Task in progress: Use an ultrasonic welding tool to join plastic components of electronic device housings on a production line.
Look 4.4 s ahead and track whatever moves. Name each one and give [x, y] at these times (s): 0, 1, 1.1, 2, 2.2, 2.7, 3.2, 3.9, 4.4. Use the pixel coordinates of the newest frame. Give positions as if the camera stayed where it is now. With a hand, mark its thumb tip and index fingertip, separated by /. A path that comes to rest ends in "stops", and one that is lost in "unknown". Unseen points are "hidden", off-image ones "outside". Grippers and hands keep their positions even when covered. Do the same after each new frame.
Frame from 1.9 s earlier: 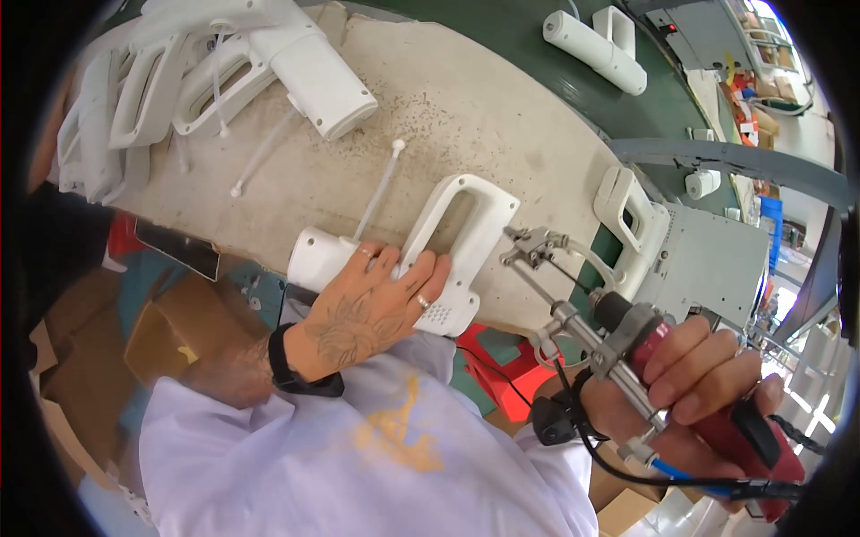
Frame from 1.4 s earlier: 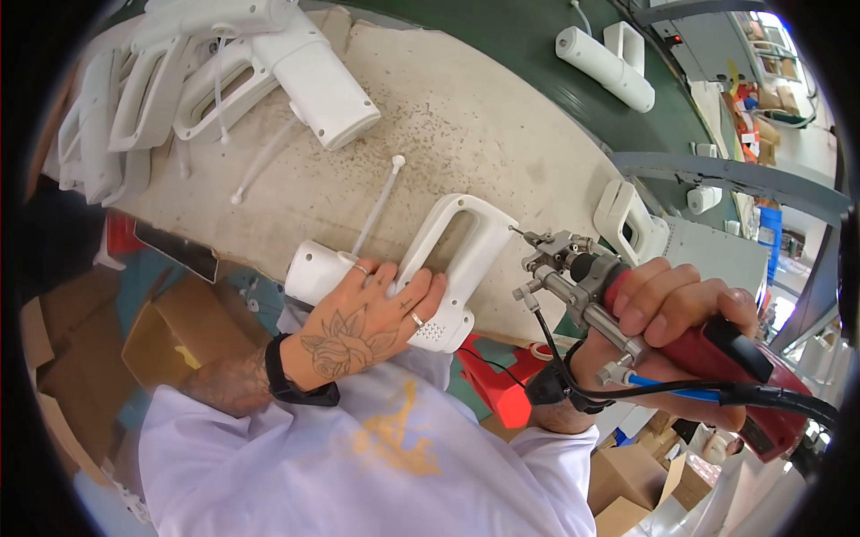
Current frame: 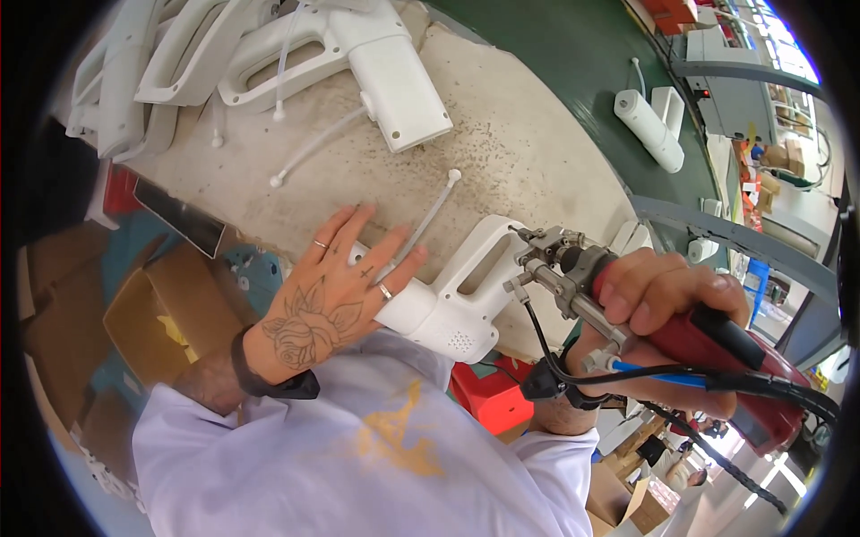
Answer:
red power screwdriver with metal feeder head: [658, 322] [657, 387] [654, 379] [642, 433] [634, 414] [639, 418] [640, 414] [630, 371] [595, 448]
white plastic spray gun housing: [443, 302] [493, 265] [492, 264] [516, 249] [518, 249] [518, 253] [527, 266] [525, 261] [534, 269]
left hand: [374, 310]/[419, 250] [432, 286]/[460, 230] [432, 285]/[461, 230] [458, 268]/[482, 213] [463, 270]/[485, 214] [466, 273]/[493, 219] [452, 287]/[483, 233] [447, 287]/[485, 236] [447, 285]/[497, 244]
right hand: [707, 453]/[725, 286] [685, 497]/[716, 364] [684, 486]/[703, 356] [658, 518]/[697, 429] [646, 500]/[682, 404] [643, 504]/[674, 399] outside/[722, 416] [652, 495]/[668, 346] outside/[659, 457]

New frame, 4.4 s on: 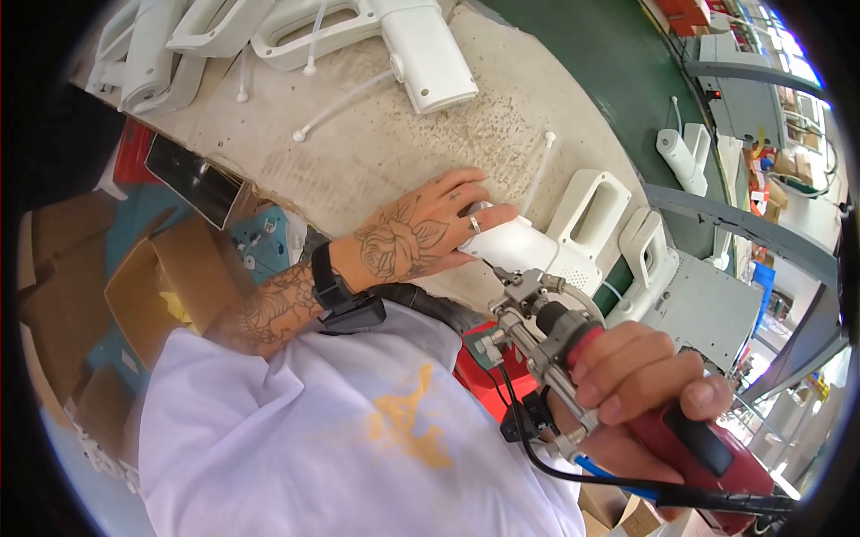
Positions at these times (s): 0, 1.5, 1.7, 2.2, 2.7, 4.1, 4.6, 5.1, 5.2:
red power screwdriver with metal feeder head: [632, 396] [700, 411] [690, 418] [696, 426] [686, 417] [654, 376] [674, 409] [670, 366] [667, 365]
white plastic spray gun housing: [548, 248] [635, 45] stops
white plastic spray gun housing: hidden outside outside [614, 169] [542, 227] [500, 195] [491, 228] stops
left hand: [462, 255]/[516, 213] outside outside [555, 121]/[590, 113] [534, 258]/[561, 217] [494, 258]/[558, 222] [474, 277]/[538, 226] [477, 276]/[519, 217] [477, 277]/[519, 218]
right hand: [648, 529]/[704, 394] [698, 434]/[712, 358] [689, 434]/[702, 370] [700, 442]/[711, 361] [673, 503]/[719, 411] [658, 463]/[671, 361] [684, 514]/[738, 433] [682, 456]/[699, 354] [676, 446]/[687, 350]

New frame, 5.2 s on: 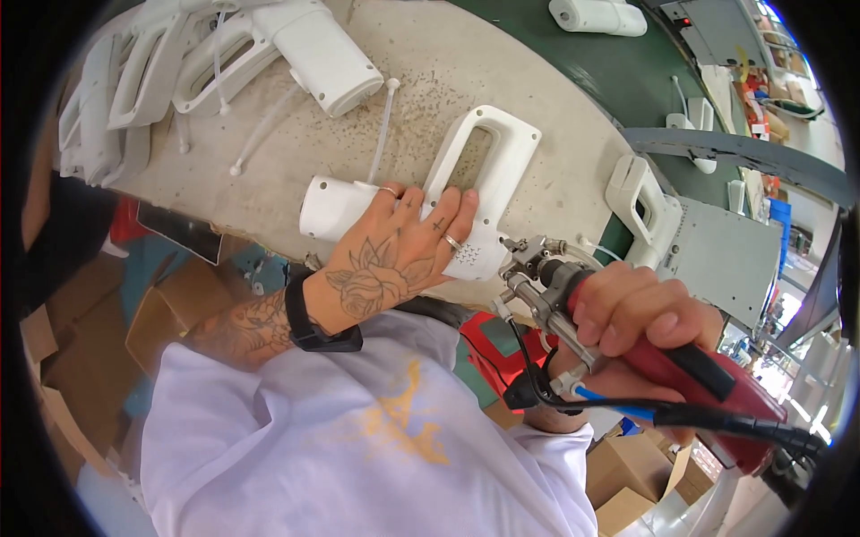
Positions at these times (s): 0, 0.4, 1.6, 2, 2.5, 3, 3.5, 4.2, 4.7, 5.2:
red power screwdriver with metal feeder head: [648, 349] [674, 375] [694, 358] [688, 292] [677, 260] [690, 286] [624, 202] [656, 364] [664, 361] [669, 344]
white plastic spray gun housing: [441, 217] [442, 216] [427, 258] [424, 262] [426, 262] [430, 266] [416, 263] [457, 237] [462, 235] [464, 234]
left hand: [443, 266]/[468, 195] [446, 267]/[470, 192] [423, 286]/[451, 239] [418, 289]/[447, 246] [420, 295]/[448, 247] [386, 305]/[414, 231] [351, 285]/[379, 217] [382, 266]/[401, 199] [391, 261]/[407, 198] [394, 258]/[408, 196]
right hand: [669, 457]/[673, 327] [695, 519]/[761, 372] [720, 525]/[794, 372] [737, 451]/[781, 253] [732, 381]/[694, 219] [736, 505]/[826, 257] [743, 393]/[667, 136] outside/[744, 394] outside/[785, 382] [734, 509]/[774, 370]

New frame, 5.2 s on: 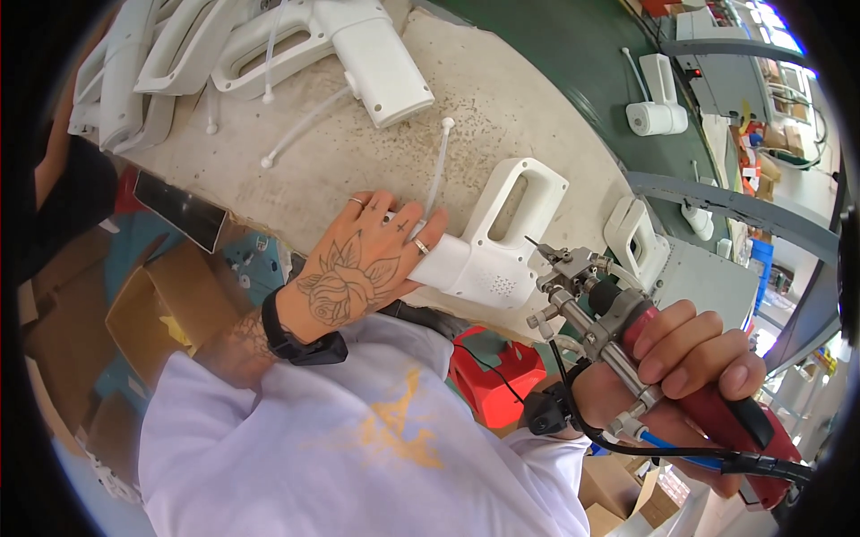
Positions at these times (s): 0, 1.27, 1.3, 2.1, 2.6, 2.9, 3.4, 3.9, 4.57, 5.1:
red power screwdriver with metal feeder head: [669, 362] [654, 365] [657, 382] [627, 371] [654, 416] [633, 366] [597, 296] [584, 431] [546, 406] [633, 438]
white plastic spray gun housing: [484, 258] [493, 249] [493, 248] [514, 234] [530, 261] [506, 245] [500, 234] [513, 256] [518, 252] [597, 82]
left hand: [412, 272]/[437, 216] [417, 268]/[449, 210] [420, 266]/[453, 207] [443, 248]/[470, 192] [462, 270]/[493, 207] [426, 258]/[452, 201] [429, 259]/[455, 201] [428, 258]/[471, 208] [428, 258]/[472, 210] [531, 86]/[521, 38]
right hand: [720, 483]/[744, 381] [687, 502]/[723, 358] [684, 514]/[734, 381] [640, 480]/[645, 354] outside/[755, 440] [663, 531]/[749, 368] [668, 442]/[607, 256] outside/[703, 458] [552, 521]/[547, 371] [652, 512]/[678, 440]

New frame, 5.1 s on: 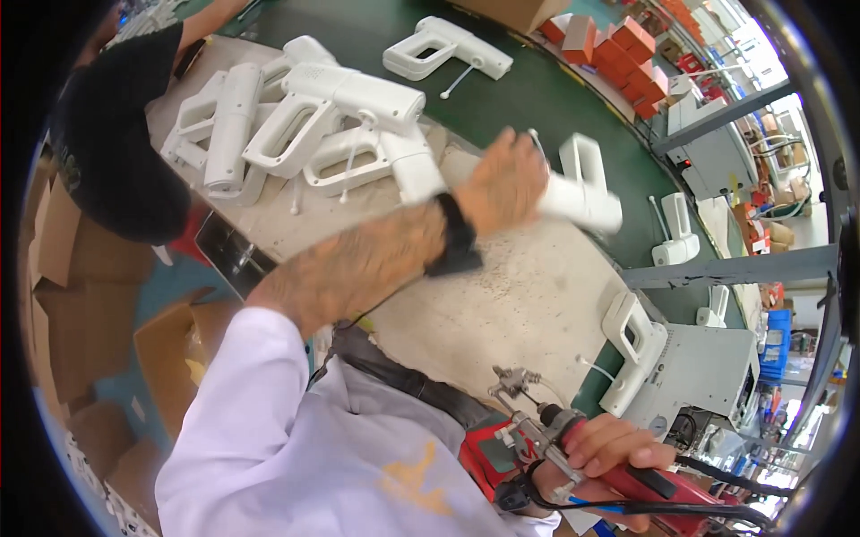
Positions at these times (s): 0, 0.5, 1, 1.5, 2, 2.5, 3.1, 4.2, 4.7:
red power screwdriver with metal feeder head: [605, 456] [598, 421] [596, 421] [597, 455] [636, 464] [620, 443] [618, 425] [620, 412] [628, 398]
white plastic spray gun housing: [580, 199] [590, 149] stops
white plastic spray gun housing: [450, 44] [458, 46] [577, 102] [526, 317] [517, 332] [502, 324] [502, 322] [487, 332] [486, 332]
left hand: [533, 208]/[525, 170] [452, 61]/[448, 59] [525, 117]/[524, 116] [504, 303]/[509, 287] [491, 347]/[522, 321] [491, 353]/[532, 317] [487, 355]/[531, 321] [469, 370]/[511, 316] [469, 369]/[505, 316]
right hand: [636, 527]/[647, 454] [629, 498]/[650, 424] [644, 488]/[657, 424] [640, 506]/[653, 452] [650, 536]/[673, 444] [638, 523]/[663, 425] [633, 501]/[630, 404] [645, 496]/[653, 387] [647, 467]/[659, 372]

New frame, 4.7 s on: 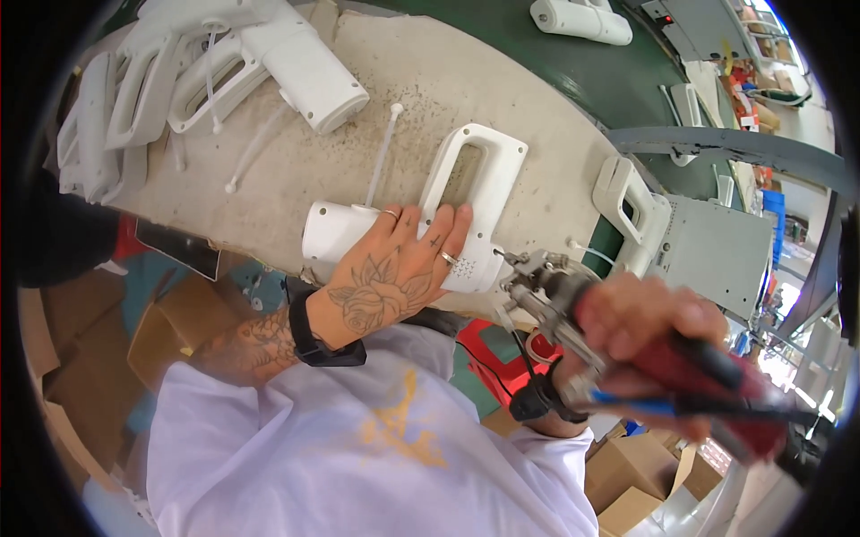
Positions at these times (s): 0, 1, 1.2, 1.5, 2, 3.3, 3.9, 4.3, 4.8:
red power screwdriver with metal feeder head: [658, 349] [637, 315] [654, 356] [679, 331] [664, 277] [601, 216] [655, 297] [630, 318] [599, 272]
white plastic spray gun housing: [437, 234] [434, 235] [429, 251] [415, 276] [415, 274] [404, 274] [432, 267] [458, 226] [455, 225]
left hand: [434, 277]/[463, 203] [437, 279]/[468, 207] [426, 285]/[457, 223] [406, 299]/[435, 254] [407, 301]/[435, 257] [343, 297]/[363, 227] [355, 297]/[376, 220] [395, 264]/[403, 195] [397, 263]/[405, 194]
right hand: [678, 458]/[708, 311] [683, 439]/[648, 289] [700, 485]/[731, 324] [714, 484]/[784, 311] [715, 423]/[725, 232] [720, 430]/[675, 126] [722, 499]/[780, 254] [680, 503]/[731, 258] [673, 434]/[601, 210]

